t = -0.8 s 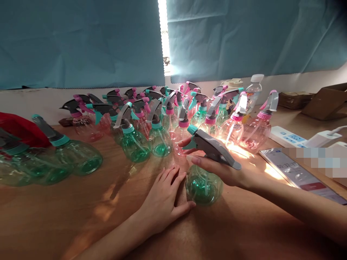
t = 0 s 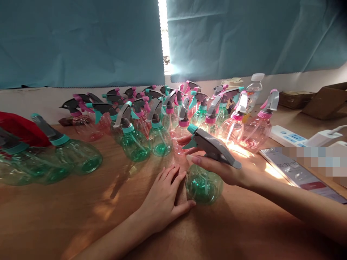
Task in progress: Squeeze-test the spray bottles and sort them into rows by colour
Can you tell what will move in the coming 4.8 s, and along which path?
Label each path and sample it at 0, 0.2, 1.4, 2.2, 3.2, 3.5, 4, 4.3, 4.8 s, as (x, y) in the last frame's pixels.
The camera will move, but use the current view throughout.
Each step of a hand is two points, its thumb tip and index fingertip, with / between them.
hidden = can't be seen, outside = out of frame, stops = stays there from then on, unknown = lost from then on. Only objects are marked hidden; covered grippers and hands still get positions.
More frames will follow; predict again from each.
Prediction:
green spray bottle: (204, 175) (204, 174) (207, 177) (205, 175) (206, 175) (209, 174) (213, 176) (212, 184) (135, 213)
left hand: (195, 204)/(188, 174) (195, 205)/(189, 174) (195, 204)/(188, 174) (193, 201)/(188, 175) (194, 202)/(188, 175) (193, 200)/(188, 175) (194, 200)/(192, 178) (203, 203)/(191, 165) (152, 210)/(139, 179)
right hand: (189, 160)/(183, 145) (188, 161)/(182, 145) (193, 157)/(196, 159) (194, 158)/(174, 138) (197, 157)/(180, 149) (201, 156)/(203, 158) (195, 157)/(187, 145) (186, 162)/(182, 142) (103, 199)/(101, 172)

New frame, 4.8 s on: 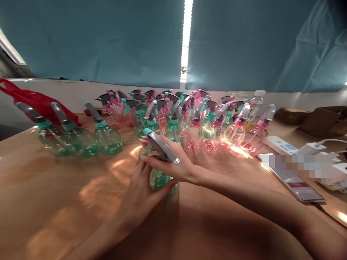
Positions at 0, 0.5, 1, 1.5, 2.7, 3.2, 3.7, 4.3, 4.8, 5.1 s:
green spray bottle: (163, 173) (143, 154) (131, 141) (130, 138) (131, 134) stops
green spray bottle: (150, 128) (150, 128) (150, 128) (152, 136) (185, 179) (225, 177) (221, 165) (221, 158) stops
right hand: (145, 160)/(143, 143) (150, 137)/(152, 134) (153, 132)/(157, 124) (145, 129)/(153, 124) (183, 178)/(186, 170) (218, 157)/(213, 148) (215, 148)/(204, 142) (214, 141)/(219, 143) (215, 141)/(227, 142) (212, 142)/(203, 137)

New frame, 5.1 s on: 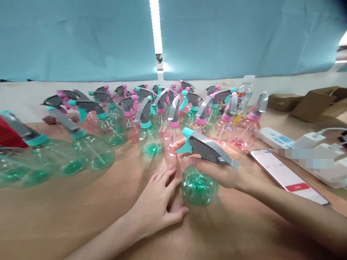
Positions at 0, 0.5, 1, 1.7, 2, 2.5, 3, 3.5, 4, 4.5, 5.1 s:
right hand: (188, 159)/(175, 153) (189, 159)/(173, 152) (190, 159)/(178, 158) (190, 160)/(175, 148) (191, 163)/(170, 141) (194, 162)/(200, 165) (196, 163)/(196, 163) (192, 162)/(174, 146) (191, 162)/(173, 145) (192, 164)/(175, 148) (193, 166)/(175, 149)

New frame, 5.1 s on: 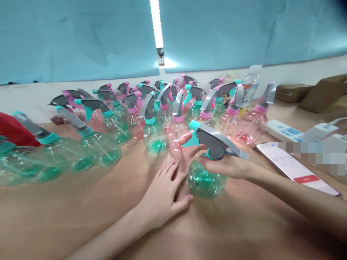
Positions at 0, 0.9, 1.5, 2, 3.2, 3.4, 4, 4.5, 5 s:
right hand: (199, 159)/(180, 142) (200, 158)/(184, 143) (197, 156)/(202, 150) (201, 157)/(190, 152) (201, 157)/(181, 141) (201, 156)/(182, 133) (205, 158)/(203, 161) (203, 159)/(191, 150) (200, 157)/(210, 157)

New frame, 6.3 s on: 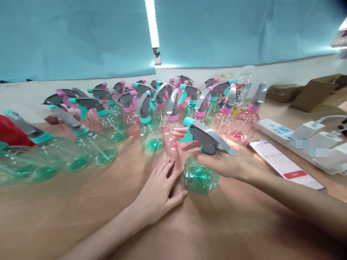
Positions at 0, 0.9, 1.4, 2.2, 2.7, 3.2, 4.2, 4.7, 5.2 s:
green spray bottle: (201, 168) (205, 169) (213, 172) (208, 177) (195, 185) (155, 206) (119, 149) (120, 145) (118, 145)
green spray bottle: (150, 134) (150, 134) (150, 134) (150, 134) (150, 134) (150, 134) (150, 134) (150, 137) (148, 153)
left hand: (185, 193)/(184, 170) (184, 191)/(184, 170) (184, 188)/(184, 168) (191, 199)/(189, 169) (190, 204)/(184, 166) (168, 205)/(161, 172) (123, 146)/(111, 141) (123, 143)/(111, 137) (121, 145)/(108, 143)
right hand: (196, 153)/(169, 140) (200, 154)/(194, 149) (205, 155)/(223, 157) (201, 157)/(199, 164) (186, 165)/(179, 158) (144, 178)/(140, 166) (144, 137)/(153, 122) (139, 133)/(150, 130) (139, 153)/(145, 142)

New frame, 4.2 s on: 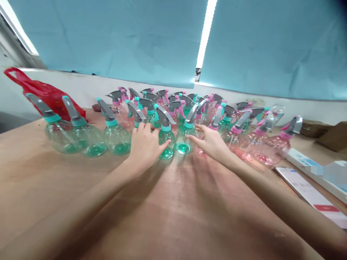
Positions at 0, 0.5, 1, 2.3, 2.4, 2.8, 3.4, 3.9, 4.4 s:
green spray bottle: (166, 142) (166, 138) (166, 137) (173, 135) stops
green spray bottle: (185, 137) (186, 138) (186, 150) (240, 182) (236, 180) (240, 176) (244, 174) (240, 173) (240, 173)
left hand: (169, 140)/(158, 133) (168, 137)/(158, 130) (168, 139)/(155, 134) (250, 209)/(235, 173) (241, 206)/(228, 172) (212, 190)/(209, 167) (210, 187)/(210, 168) stops
right hand: (189, 136)/(194, 126) (183, 132)/(190, 132) (188, 148)/(188, 140) (249, 162)/(236, 147) (247, 161)/(233, 146) (242, 156)/(231, 152) (238, 149)/(257, 156) (239, 152)/(230, 148) (239, 151)/(227, 146)

